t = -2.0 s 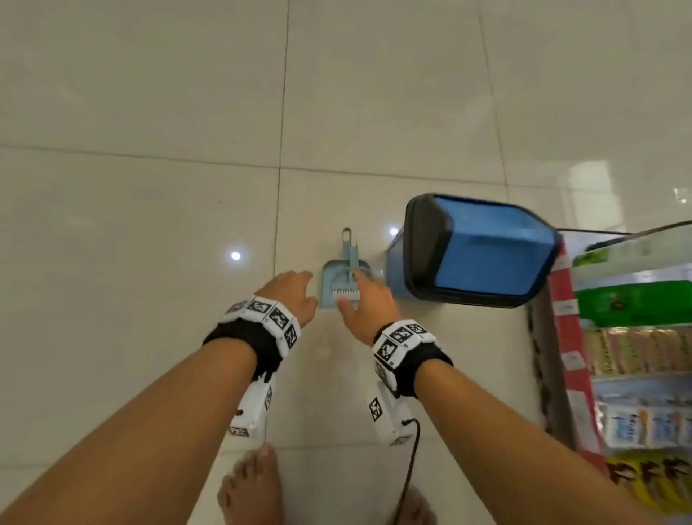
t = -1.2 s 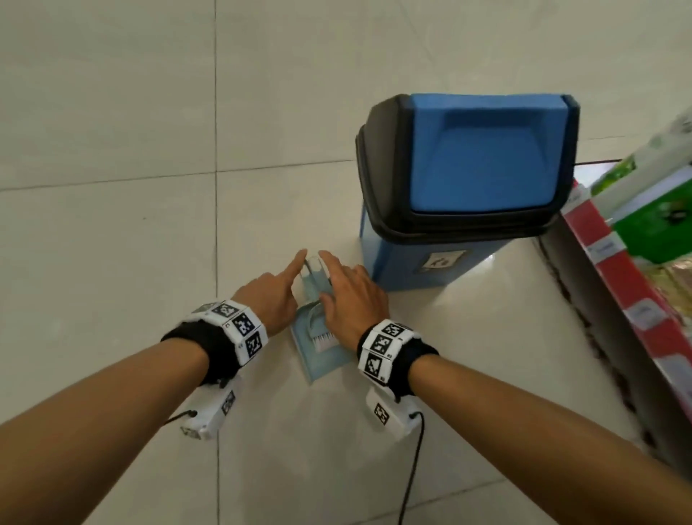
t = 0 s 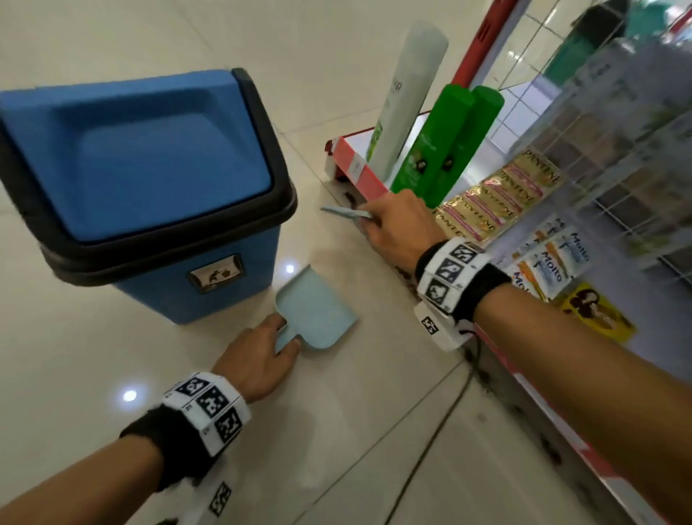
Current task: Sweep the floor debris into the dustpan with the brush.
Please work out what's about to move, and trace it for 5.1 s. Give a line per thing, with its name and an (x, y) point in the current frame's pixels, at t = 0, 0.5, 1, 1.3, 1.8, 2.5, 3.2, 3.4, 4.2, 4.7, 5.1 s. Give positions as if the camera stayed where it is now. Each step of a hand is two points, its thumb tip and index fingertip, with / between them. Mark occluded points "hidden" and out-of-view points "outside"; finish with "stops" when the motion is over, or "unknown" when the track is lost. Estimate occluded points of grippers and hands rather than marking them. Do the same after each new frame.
small light blue dustpan: (314, 311) (318, 303) (320, 301) (315, 307) (320, 296) (322, 301) (335, 315) (337, 319) (347, 341) (317, 356) (333, 357)
small light blue hand brush: (348, 213) (327, 185) (342, 225) (315, 193) (317, 191) (330, 209) (350, 253) (391, 286) (376, 269) (392, 324) (395, 321)
left hand: (299, 336)/(294, 322) (310, 330)/(310, 320) (311, 327)/(309, 317) (306, 335)/(305, 322) (313, 323)/(313, 307) (314, 329)/(314, 322) (326, 337)/(322, 327) (328, 341)/(324, 329) (336, 362)/(328, 349) (308, 377)/(299, 369) (323, 378)/(314, 367)
right hand: (363, 216)/(359, 224) (357, 199)/(353, 204) (379, 240)/(381, 247) (345, 196)/(347, 204) (346, 192)/(352, 199) (362, 214)/(361, 222) (384, 249)/(378, 252) (417, 284)/(417, 286) (393, 264)/(397, 263) (420, 303)/(414, 301) (421, 314)/(418, 309)

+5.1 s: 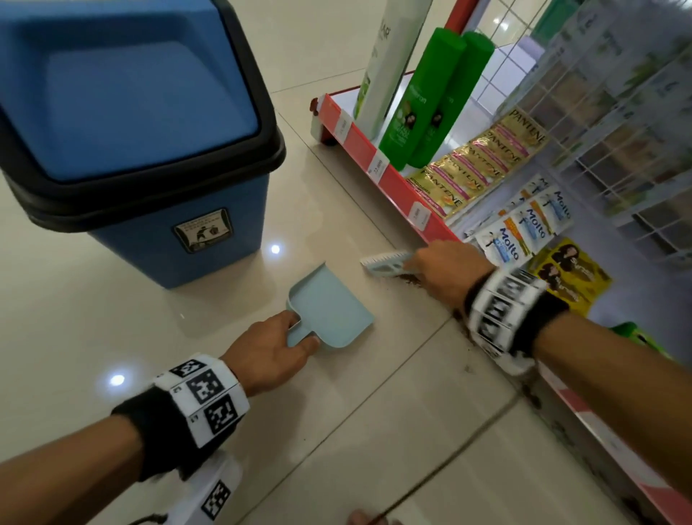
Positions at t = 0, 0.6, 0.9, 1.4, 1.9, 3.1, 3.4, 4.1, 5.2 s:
small light blue dustpan: (328, 308) (349, 302) (349, 302) (345, 308) (338, 325) (355, 332) (355, 335) (392, 310) (359, 331)
small light blue hand brush: (389, 263) (387, 223) (407, 258) (428, 285) (388, 278) (402, 282) (452, 325) (474, 329) (407, 298)
left hand: (317, 333)/(308, 325) (341, 325)/(328, 320) (342, 327)/(328, 318) (336, 333)/(323, 321) (327, 348)/(312, 332) (346, 354)/(330, 336) (340, 361)/(329, 352) (377, 326)/(365, 328) (343, 354)/(333, 359)
right hand: (411, 271)/(408, 268) (401, 237)/(394, 233) (422, 267)/(427, 266) (449, 288)/(447, 287) (415, 289)/(399, 280) (428, 294)/(415, 279) (484, 331)/(464, 320) (510, 361)/(506, 360) (428, 298)/(442, 320)

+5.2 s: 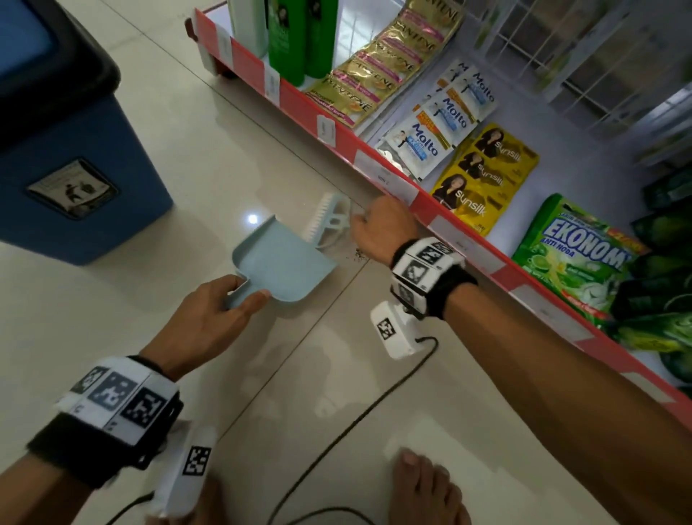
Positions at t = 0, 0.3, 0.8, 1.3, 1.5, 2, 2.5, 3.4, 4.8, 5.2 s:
small light blue dustpan: (280, 262) (286, 258) (296, 275) (302, 266) (283, 244) (241, 198) (228, 196) (246, 242) (256, 279) (299, 273)
small light blue hand brush: (330, 221) (389, 262) (329, 192) (334, 193) (279, 143) (278, 141) (225, 105) (317, 194) (333, 235) (360, 220)
left hand: (265, 287)/(261, 295) (272, 280)/(268, 284) (282, 298)/(277, 297) (289, 286)/(285, 286) (275, 263)/(272, 267) (234, 220)/(238, 236) (223, 217)/(228, 227) (236, 267)/(235, 281) (246, 303)/(224, 328) (285, 295)/(258, 318)
right hand: (353, 217)/(367, 234) (426, 255)/(444, 277) (347, 194)/(345, 201) (355, 192)/(366, 200) (313, 141)/(315, 146) (306, 142)/(318, 148) (247, 105)/(254, 112) (348, 189)/(331, 195) (380, 233)/(352, 231) (400, 225)/(377, 217)

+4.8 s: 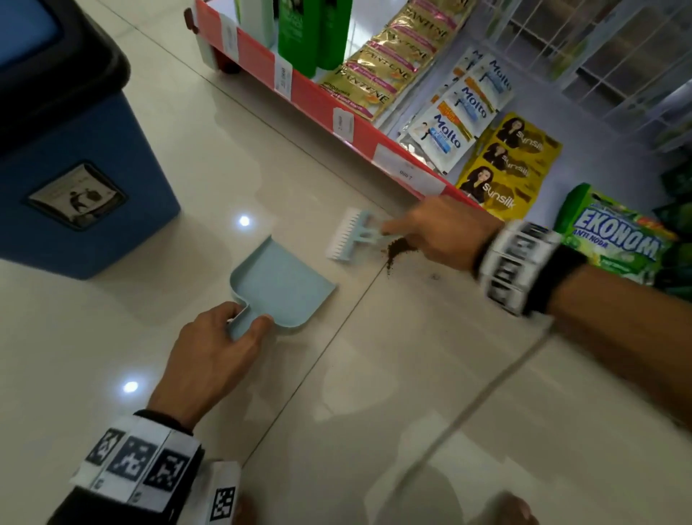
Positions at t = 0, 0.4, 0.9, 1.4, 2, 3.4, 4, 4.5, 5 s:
small light blue dustpan: (279, 286) (323, 277) (335, 292) (356, 286) (374, 281) (390, 302) (413, 314) (438, 319) (439, 328)
small light blue hand brush: (355, 235) (385, 218) (447, 268) (448, 256) (419, 209) (462, 277) (490, 275) (510, 284) (495, 290)
left hand: (271, 312)/(246, 339) (310, 301)/(283, 327) (320, 316)/(283, 335) (339, 310)/(306, 328) (357, 299)/(323, 317) (375, 322)/(344, 338) (395, 332)/(372, 345) (420, 335)/(391, 350) (416, 352)/(395, 364)
right hand: (405, 232)/(374, 230) (430, 222)/(403, 215) (490, 263)/(457, 247) (472, 278)/(458, 277) (441, 238)/(434, 236) (486, 298)/(474, 282) (510, 307)/(508, 282) (533, 308)/(524, 281) (516, 311)/(506, 304)

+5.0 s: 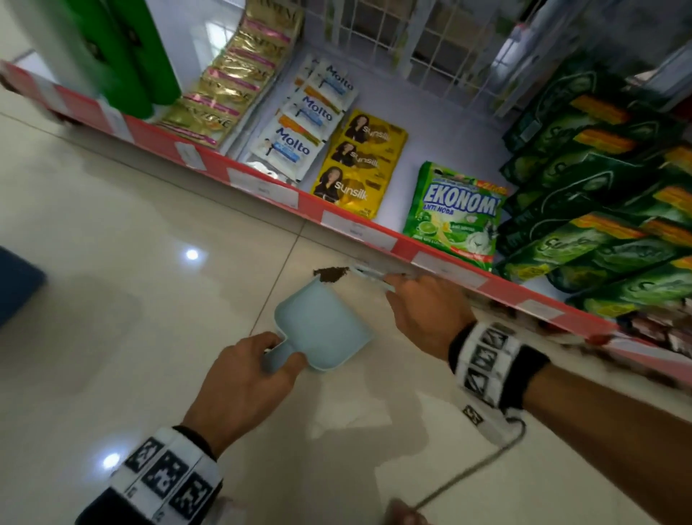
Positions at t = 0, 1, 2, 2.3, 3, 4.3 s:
small light blue dustpan: (320, 326) (367, 345) (420, 357) (424, 354) (395, 346) (328, 338)
small light blue hand brush: (372, 275) (420, 307) (519, 323) (514, 321) (529, 329) (387, 292)
left hand: (303, 354)/(283, 370) (352, 365)/(331, 383) (410, 377)/(388, 387) (412, 374)/(393, 384) (379, 367)/(361, 385) (311, 362)/(297, 379)
right hand: (391, 290)/(387, 285) (434, 338)/(430, 320) (514, 343)/(512, 325) (513, 334)/(511, 312) (530, 342)/(527, 342) (398, 319)/(390, 304)

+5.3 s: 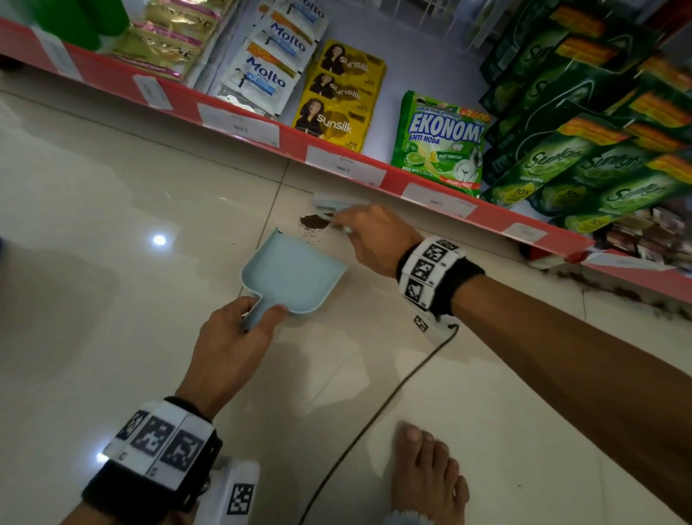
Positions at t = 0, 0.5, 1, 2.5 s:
small light blue dustpan: (290, 275) (274, 286) (264, 301) (308, 294)
small light blue hand brush: (336, 207) (274, 195) (340, 231) (388, 233)
left hand: (278, 302)/(263, 330) (261, 315)/(245, 342) (249, 332)/(234, 359) (298, 320)/(280, 345)
right hand: (354, 228)/(332, 220) (302, 193)/(290, 203) (366, 221)/(345, 218) (427, 242)/(402, 232)

